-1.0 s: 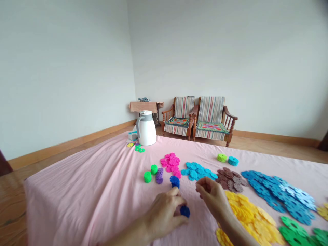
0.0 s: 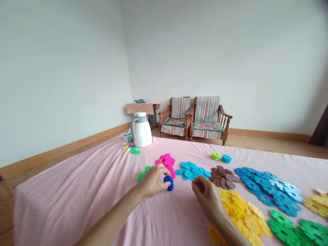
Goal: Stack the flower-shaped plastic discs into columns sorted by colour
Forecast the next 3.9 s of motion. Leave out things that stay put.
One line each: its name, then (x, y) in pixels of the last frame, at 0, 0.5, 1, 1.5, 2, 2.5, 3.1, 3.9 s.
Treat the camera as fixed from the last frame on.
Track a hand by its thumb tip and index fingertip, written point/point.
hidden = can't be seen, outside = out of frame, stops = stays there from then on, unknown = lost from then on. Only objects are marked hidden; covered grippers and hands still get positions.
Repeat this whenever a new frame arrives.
left hand: (168, 183)/(172, 179) (153, 183)/(161, 186) (157, 187)/(164, 191) (158, 188)/(166, 192) (151, 181)/(157, 170) (150, 184)/(156, 172) (152, 177)/(152, 176) (155, 179)/(161, 178)
right hand: (193, 184)/(193, 188) (187, 195)/(177, 194) (185, 194)/(175, 195) (184, 195)/(175, 195) (190, 191)/(182, 190) (192, 191)/(183, 191) (192, 192)/(183, 192) (192, 193)/(184, 195)

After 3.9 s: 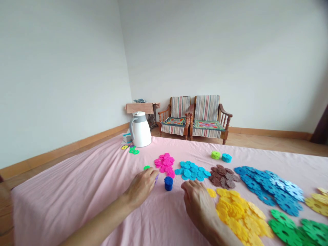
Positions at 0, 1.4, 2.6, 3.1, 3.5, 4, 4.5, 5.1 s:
left hand: (153, 179)/(160, 178) (152, 185)/(160, 172) (154, 182)/(157, 177) (155, 180)/(160, 172) (149, 182)/(161, 176) (150, 184)/(156, 183) (151, 183)/(158, 183) (169, 192)/(174, 181)

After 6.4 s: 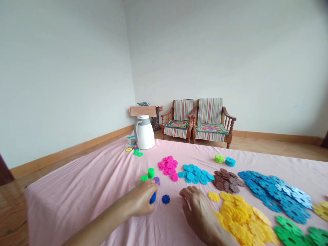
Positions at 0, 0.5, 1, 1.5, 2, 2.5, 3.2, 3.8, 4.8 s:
stack of dark blue discs: (153, 197) (145, 193) (144, 191) (144, 191) (144, 191) (147, 190) stops
dark blue flower disc: (166, 199) (166, 199) (166, 199) (166, 199) (166, 199) (166, 199) (166, 199) (167, 204) (149, 184)
left hand: (148, 204)/(154, 200) (140, 198)/(146, 196) (142, 198)/(149, 190) (134, 203)/(138, 205) (138, 201)/(148, 202) (141, 200)/(149, 201) (159, 209)/(168, 212) (164, 209)/(170, 205) (150, 183)/(147, 181)
right hand: (189, 200)/(181, 201) (191, 201)/(184, 203) (191, 202)/(184, 205) (174, 209)/(164, 210) (164, 199)/(155, 197) (162, 198)/(153, 198) (193, 192)/(185, 191) (197, 194)/(189, 194) (197, 197)/(189, 198)

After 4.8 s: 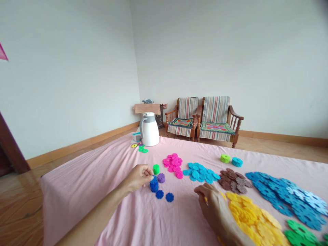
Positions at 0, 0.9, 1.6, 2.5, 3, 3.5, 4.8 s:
dark blue flower disc: (159, 195) (159, 195) (159, 195) (160, 195) (154, 209) (154, 180) hidden
dark blue flower disc: (170, 197) (170, 197) (170, 197) (170, 197) (170, 197) (170, 197) (157, 181)
left hand: (156, 179)/(153, 177) (155, 189)/(159, 181) (154, 188)/(161, 179) (158, 204)/(162, 201) (151, 209)/(155, 204) (152, 183)/(155, 178) (156, 188)/(161, 183)

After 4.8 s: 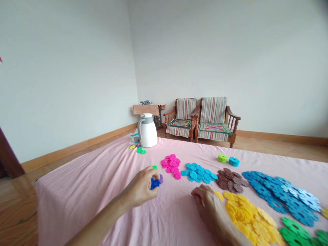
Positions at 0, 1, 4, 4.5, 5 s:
pile of small light blue discs: (199, 174) (199, 174) (199, 174) (208, 187) (202, 190)
left hand: (154, 190)/(159, 184) (175, 218)/(179, 222) (220, 193)/(215, 172) (208, 184)/(210, 181) (200, 198)/(202, 186)
right hand: (199, 197)/(192, 201) (207, 199)/(201, 195) unknown

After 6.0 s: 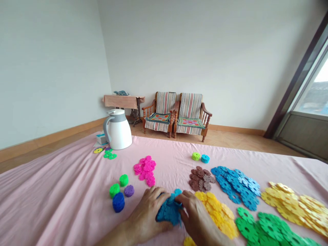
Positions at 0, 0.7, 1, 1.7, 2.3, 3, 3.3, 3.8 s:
light blue flower disc: hidden (176, 195) (172, 177) (171, 181) stops
light blue flower disc: hidden hidden hidden (174, 195) (171, 177) (171, 180) stops
light blue flower disc: hidden hidden hidden hidden (178, 194) (179, 194) (178, 191) (170, 178)
left hand: (173, 231)/(176, 199) (177, 236)/(175, 199) (174, 224)/(173, 194) (170, 216)/(169, 200) (168, 216)/(170, 197) stops
right hand: (185, 210)/(176, 210) (183, 198)/(178, 201) (176, 176)/(174, 177) (178, 199)/(170, 198) (175, 175)/(173, 176) (185, 195)/(179, 192) (184, 189)/(182, 189) (176, 178)/(174, 177)

